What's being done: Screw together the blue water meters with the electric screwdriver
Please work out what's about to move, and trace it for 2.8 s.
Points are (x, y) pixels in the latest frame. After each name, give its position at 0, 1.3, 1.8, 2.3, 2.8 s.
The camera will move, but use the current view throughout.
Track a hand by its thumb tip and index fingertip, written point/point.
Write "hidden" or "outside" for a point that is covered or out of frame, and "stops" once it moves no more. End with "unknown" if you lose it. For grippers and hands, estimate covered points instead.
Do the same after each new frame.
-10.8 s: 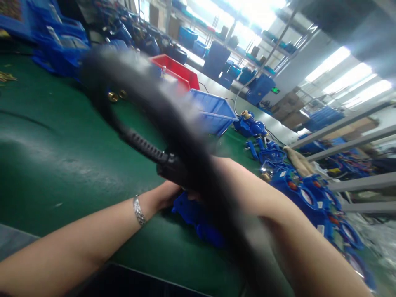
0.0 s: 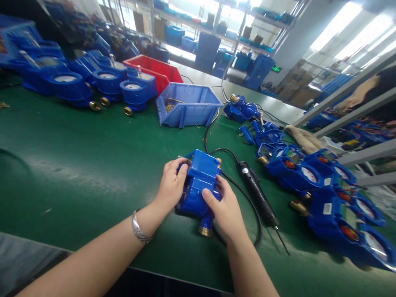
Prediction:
blue water meter: (200, 188) (196, 184) (204, 180) (194, 186) (189, 175)
left hand: (185, 163)/(188, 159) (192, 170)/(201, 177) (197, 192)/(201, 169) (200, 209)/(193, 170) (200, 208)/(194, 170)
right hand: (202, 189)/(212, 174) (218, 187)/(212, 183) (234, 184)/(223, 181) (223, 177)/(201, 179) unknown

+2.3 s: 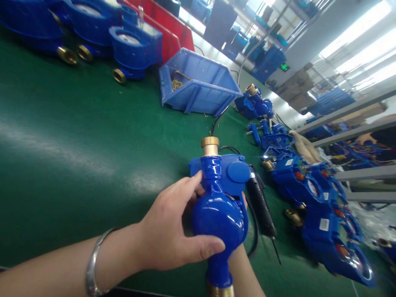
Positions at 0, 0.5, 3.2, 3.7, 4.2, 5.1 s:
blue water meter: (220, 210) (223, 212) (39, 73) stops
blue water meter: (335, 239) (335, 239) (335, 239) (336, 255) (341, 267) (197, 202)

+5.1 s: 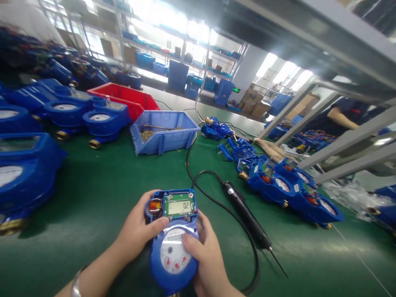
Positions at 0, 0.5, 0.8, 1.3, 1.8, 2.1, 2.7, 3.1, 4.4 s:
blue water meter: (174, 239) (174, 235) (174, 235) (172, 239) (170, 220) (170, 220) (170, 220) (172, 238) (173, 236)
blue meter cover with clear window: (225, 153) (225, 153) (224, 152) (233, 180) (223, 245) (220, 240) (237, 238) (190, 196) (175, 203)
left hand: (170, 213)/(163, 192) (170, 212)/(163, 193) (170, 212)/(164, 193) (154, 202)/(146, 179) (234, 265)/(244, 208) (216, 213)/(229, 207) (193, 209)/(196, 180) (147, 186)/(165, 190) (156, 210)/(167, 190)
right hand: (184, 236)/(190, 208) (222, 158)/(228, 152) (221, 153)/(225, 152) (236, 190)/(228, 186) (214, 249)/(202, 295) (247, 232)/(204, 241) (269, 244)/(221, 229) (192, 220)/(191, 184) (182, 221)/(170, 191)

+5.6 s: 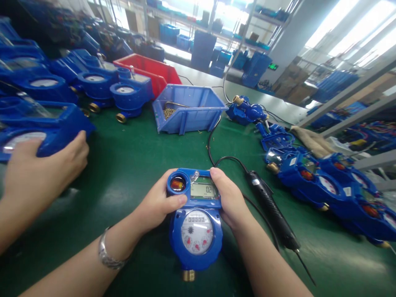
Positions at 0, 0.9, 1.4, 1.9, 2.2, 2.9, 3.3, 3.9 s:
blue water meter: (196, 219) (198, 221) (200, 210) (196, 209) (199, 208) (193, 207) (186, 203) (187, 196)
blue meter cover with clear window: (195, 188) (201, 194) (200, 248) (191, 252) (188, 246) (178, 248) (171, 244) (184, 230)
left hand: (191, 195)/(188, 174) (198, 213)/(200, 183) (178, 218)/(183, 183) (187, 205)/(195, 211) (193, 208)/(199, 207) (188, 202)/(191, 194) (184, 195)/(193, 195) (179, 187)/(183, 193)
right hand: (209, 168)/(206, 176) (223, 176)/(207, 175) (225, 238)/(217, 200) (216, 245)/(209, 234) (232, 254)/(223, 235) (206, 214)/(198, 206) (189, 207)/(182, 201) (196, 161)/(199, 154)

